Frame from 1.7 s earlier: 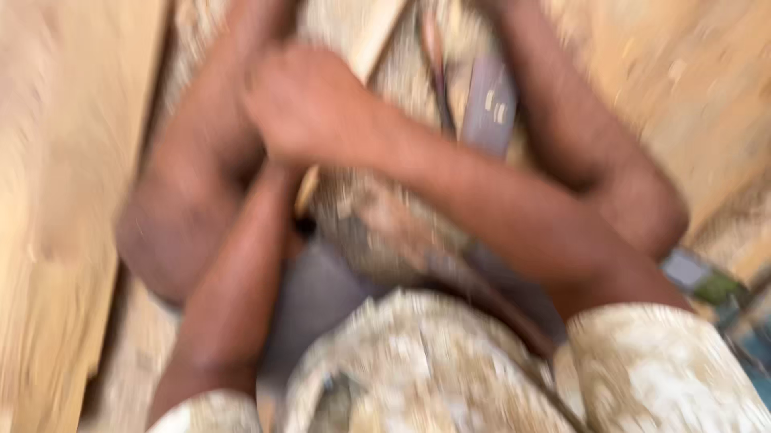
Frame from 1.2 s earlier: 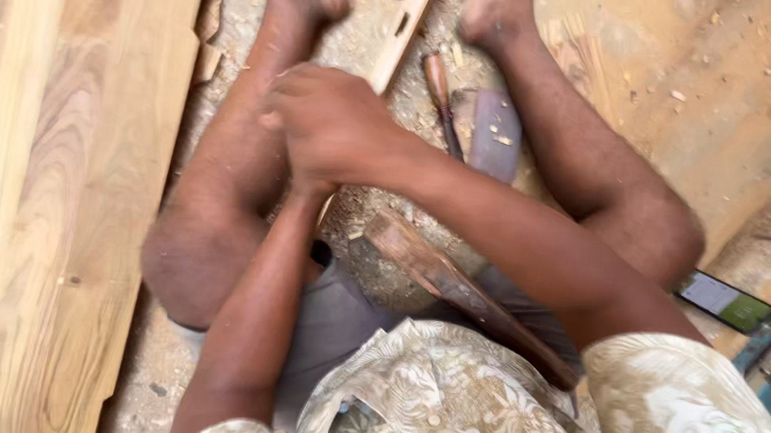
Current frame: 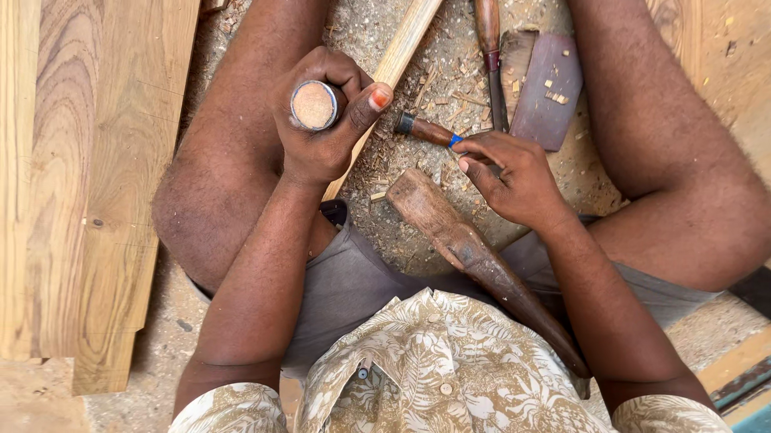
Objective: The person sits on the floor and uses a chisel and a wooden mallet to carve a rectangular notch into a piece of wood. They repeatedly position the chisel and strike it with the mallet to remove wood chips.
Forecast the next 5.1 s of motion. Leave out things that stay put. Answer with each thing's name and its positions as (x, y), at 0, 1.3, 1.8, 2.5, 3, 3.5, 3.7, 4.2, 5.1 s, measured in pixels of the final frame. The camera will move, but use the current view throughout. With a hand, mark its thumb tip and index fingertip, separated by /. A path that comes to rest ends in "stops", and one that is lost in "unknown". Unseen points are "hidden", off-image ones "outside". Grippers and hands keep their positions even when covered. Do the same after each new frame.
wooden mallet: (479, 265) (479, 265) (479, 265) (477, 240) (395, 194) (552, 165) (413, 149) (475, 129) (377, 201)
short chisel with metal-ringed handle: (316, 111) hidden hidden (352, 77) (357, 108) (368, 79) (356, 93) (368, 72) (348, 70)
left hand: (386, 93)/(357, 101) (412, 91)/(397, 84) (415, 79)/(404, 72) (397, 84)/(377, 62) (392, 111)/(382, 88) (410, 86)/(389, 69) (398, 98)/(383, 65) (404, 82)/(387, 48) (397, 79)/(387, 51)
right hand: (463, 164)/(459, 149) (300, 107)/(295, 90) (271, 82)/(288, 66) (483, 257)/(490, 178) (437, 200)/(424, 69) (522, 220)/(560, 98) (474, 197)/(478, 72) (480, 228)/(487, 107) (447, 223)/(442, 102)

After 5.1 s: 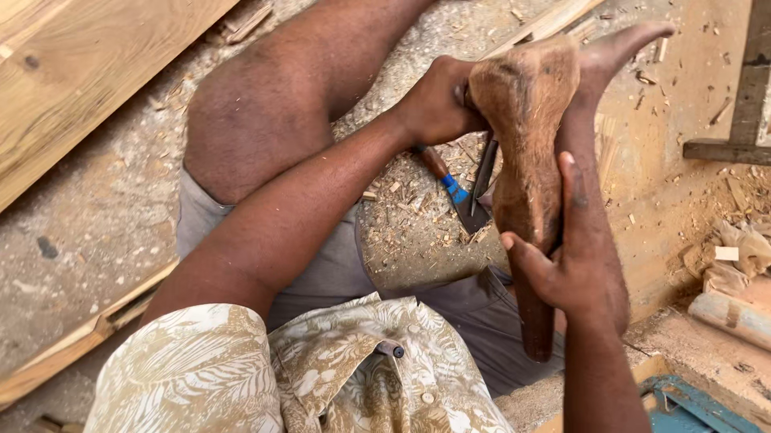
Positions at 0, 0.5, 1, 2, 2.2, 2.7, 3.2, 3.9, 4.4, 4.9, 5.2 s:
wooden mallet: (530, 192) (534, 169) (534, 163) (496, 248) (453, 267) (440, 267) stops
short chisel with metal-ringed handle: (470, 96) (466, 114) (453, 122) (446, 18) (489, 79) (460, 76) (464, 84) (482, 88) (436, 111) (444, 121) (446, 124)
left hand: (503, 124)/(507, 103) (515, 126)/(513, 102) (492, 135)/(498, 109) (489, 29)/outside (533, 89)/(520, 34) (513, 75)/(483, 82) (515, 82)/(486, 90) (534, 87)/(504, 89) (520, 114)/(502, 98) (523, 139)/(511, 120) (512, 122)/(500, 112)
right hand: (505, 238)/(570, 156) (518, 225)/(578, 141) (510, 221)/(557, 123) (486, 256)/(514, 205) (445, 282)/(470, 229) (453, 250)/(467, 204) (463, 232)/(475, 192) (532, 138)/(538, 111) (429, 64)/(425, 57) (441, 82)/(433, 81) (448, 76)/(439, 71)

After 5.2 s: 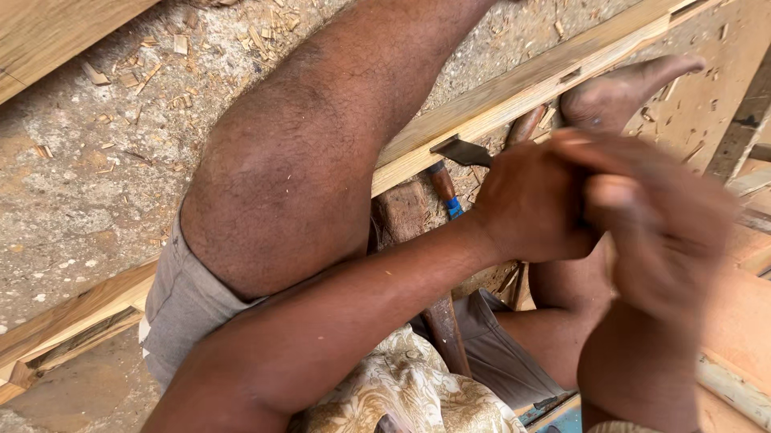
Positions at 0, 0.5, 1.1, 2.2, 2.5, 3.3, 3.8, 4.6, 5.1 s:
wooden mallet: (431, 295) (431, 295) (431, 295) (431, 295) (431, 295) (447, 286) (488, 222) (401, 291) (399, 296)
short chisel with metal-ringed handle: (506, 168) (481, 172) (486, 179) (471, 206) (433, 190) (458, 207) stops
long wooden rail with rectangular notches: (443, 138) (443, 138) (443, 138) (443, 138) (443, 138) (372, 71) (345, 56) (395, 99) (357, 131)
left hand: (598, 211)/(588, 194) (577, 228)/(565, 184) (569, 221)/(557, 197) (578, 222)/(600, 165) (219, 125)/(194, 123) (80, 174)/(49, 147) (74, 164)/(45, 135) (45, 214)/(21, 183) (44, 261)/(6, 222)
right hand: (607, 183)/(585, 160) (523, 145)/(514, 135) (512, 165)/(508, 155) (478, 225)/(478, 216) (440, 228)/(445, 217) (430, 306)/(480, 248) (486, 257)/(468, 225) (395, 320)/(414, 259) (467, 199)/(468, 189)

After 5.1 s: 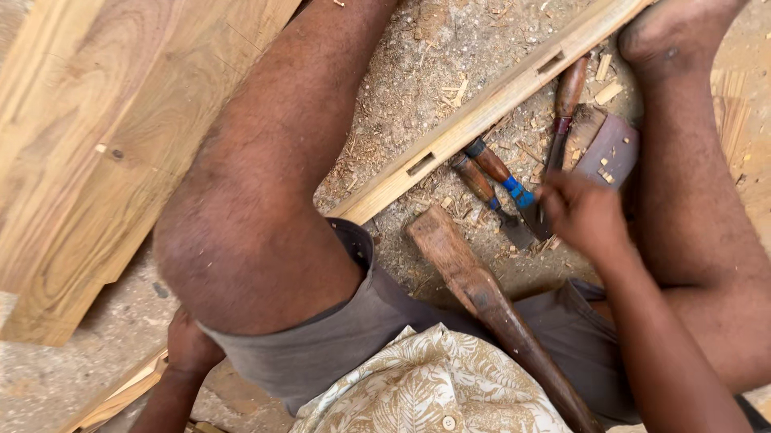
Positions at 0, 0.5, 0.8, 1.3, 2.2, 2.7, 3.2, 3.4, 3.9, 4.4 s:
long narrow chisel with wooden handle: (561, 130) (566, 136) (582, 126) (741, 149) (729, 239) (719, 244) (705, 253) (656, 243) (622, 234) (576, 200)
long wooden rail with rectangular notches: (419, 162) (427, 175) (422, 165) (395, 159) (439, 153) (437, 162) (475, 199) stops
left hand: (242, 325)/(222, 306) (234, 334)/(219, 310) (227, 329)/(214, 312) (247, 305)/(235, 281) (263, 322)/(248, 288) (270, 317)/(257, 298) (237, 228)/(219, 202) (532, 283)/(539, 196) (687, 268)/(679, 170) (618, 230)/(613, 192)
right hand: (547, 193)/(547, 179) (563, 125)/(600, 96) (575, 115)/(604, 107) (704, 143)/(749, 115) (706, 215)/(759, 197) (688, 225)/(737, 209) (646, 228)/(710, 205) (580, 217)/(644, 201) (600, 217)/(625, 193) (561, 250)/(572, 237)

